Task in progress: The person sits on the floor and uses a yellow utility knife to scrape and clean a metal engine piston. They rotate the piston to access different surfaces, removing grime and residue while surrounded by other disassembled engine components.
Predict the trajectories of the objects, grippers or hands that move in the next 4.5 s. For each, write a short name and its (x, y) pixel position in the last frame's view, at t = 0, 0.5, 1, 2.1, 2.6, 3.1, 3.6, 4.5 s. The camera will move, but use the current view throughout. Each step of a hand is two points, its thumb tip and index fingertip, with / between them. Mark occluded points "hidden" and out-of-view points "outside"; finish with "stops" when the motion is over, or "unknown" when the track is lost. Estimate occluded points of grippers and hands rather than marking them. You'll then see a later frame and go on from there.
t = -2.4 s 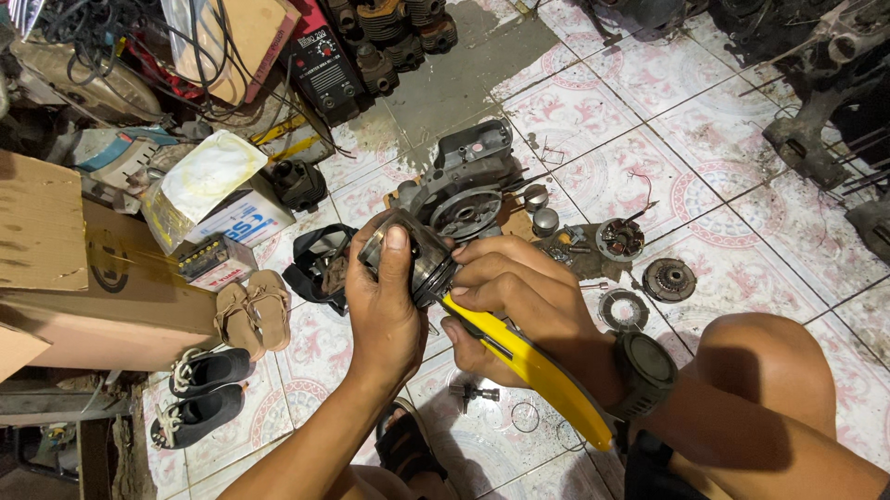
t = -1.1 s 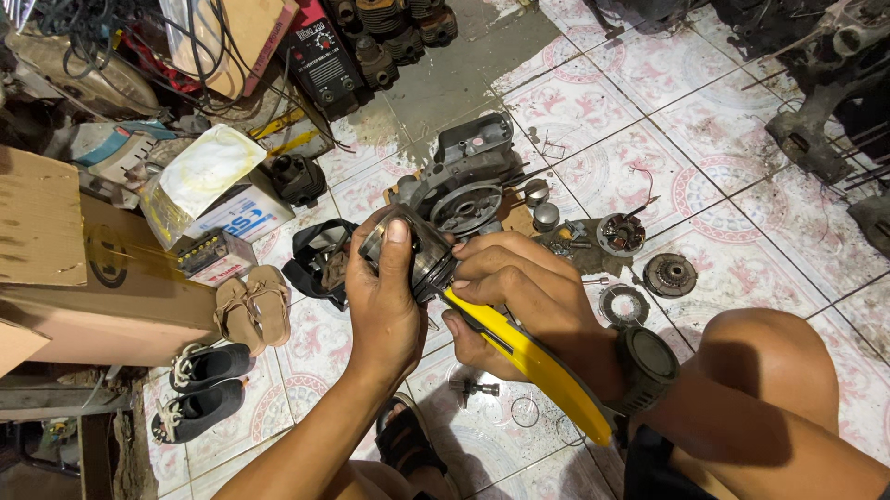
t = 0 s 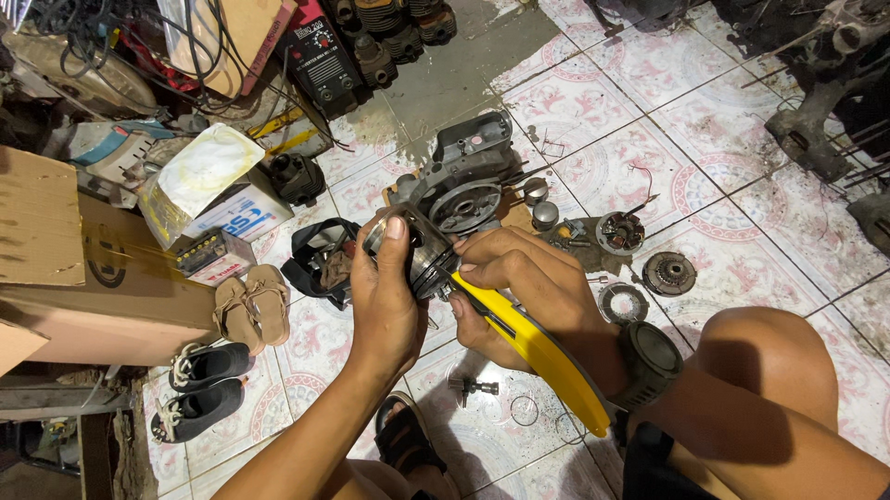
yellow utility knife: (537, 347) (556, 340) (552, 346) stops
left hand: (394, 223)/(401, 213) (380, 233)/(383, 218) (387, 234)/(386, 220) (388, 228)/(387, 220) (394, 231)/(395, 222) stops
right hand: (452, 296)/(460, 282) (464, 295)/(474, 275) (454, 300)/(466, 283) (452, 310)/(465, 290) (459, 311)/(473, 291) (458, 310)/(475, 290) stops

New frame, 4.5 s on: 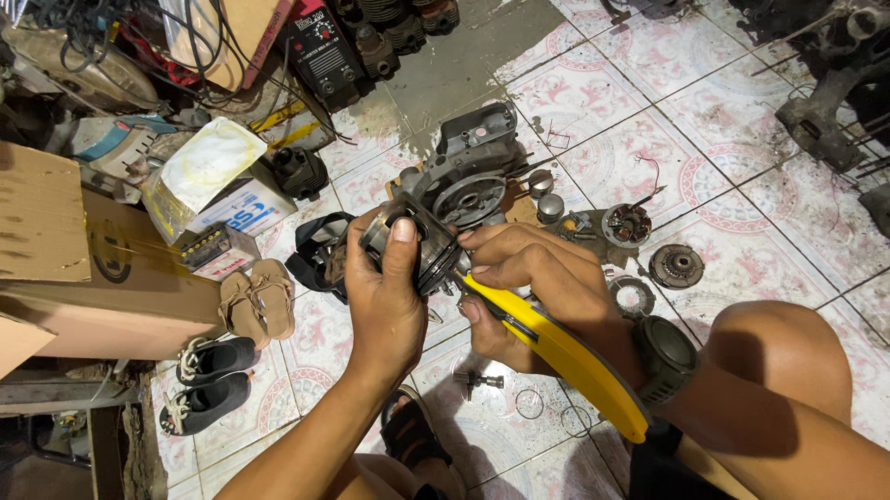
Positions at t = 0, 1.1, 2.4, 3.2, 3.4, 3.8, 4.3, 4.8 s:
right hand: (468, 301)/(488, 285) (470, 298)/(485, 281) (473, 298)/(478, 283) (464, 311)/(482, 296) (470, 306)/(483, 294) (466, 311)/(482, 294) (461, 322)/(479, 297) (466, 313)/(482, 299)

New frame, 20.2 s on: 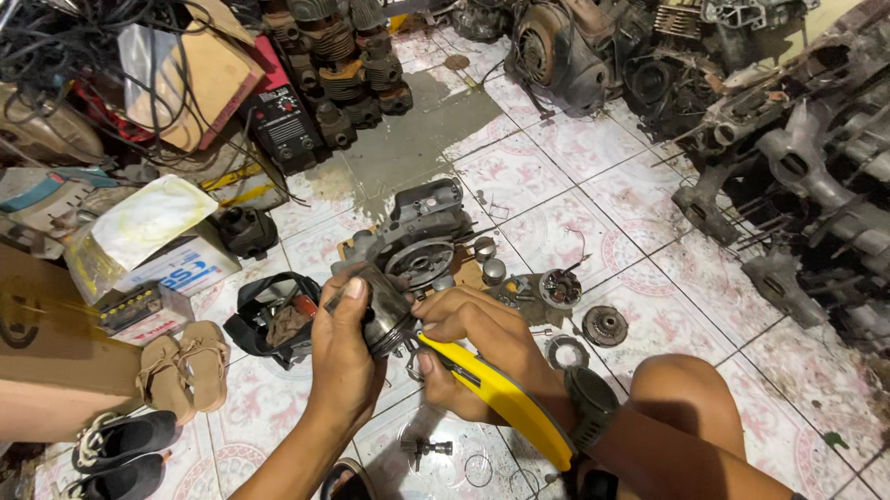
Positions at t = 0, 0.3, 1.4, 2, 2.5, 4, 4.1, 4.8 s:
yellow utility knife: (506, 393) (504, 395) (506, 395) (513, 401) (507, 405) (492, 411) (495, 402) (495, 397)
left hand: (360, 286)/(373, 270) (365, 289)/(370, 270) (346, 291)/(363, 271) (347, 291)/(370, 270) (348, 294)/(369, 271) (346, 287)/(364, 274) (343, 286)/(360, 272) (342, 285)/(354, 270)
right hand: (421, 358)/(432, 340) (423, 358)/(435, 340) (421, 352)/(426, 342) (428, 366)/(434, 353) (422, 369)/(429, 355) (412, 370)/(420, 358) (414, 359)/(423, 348) (412, 355)/(422, 342)

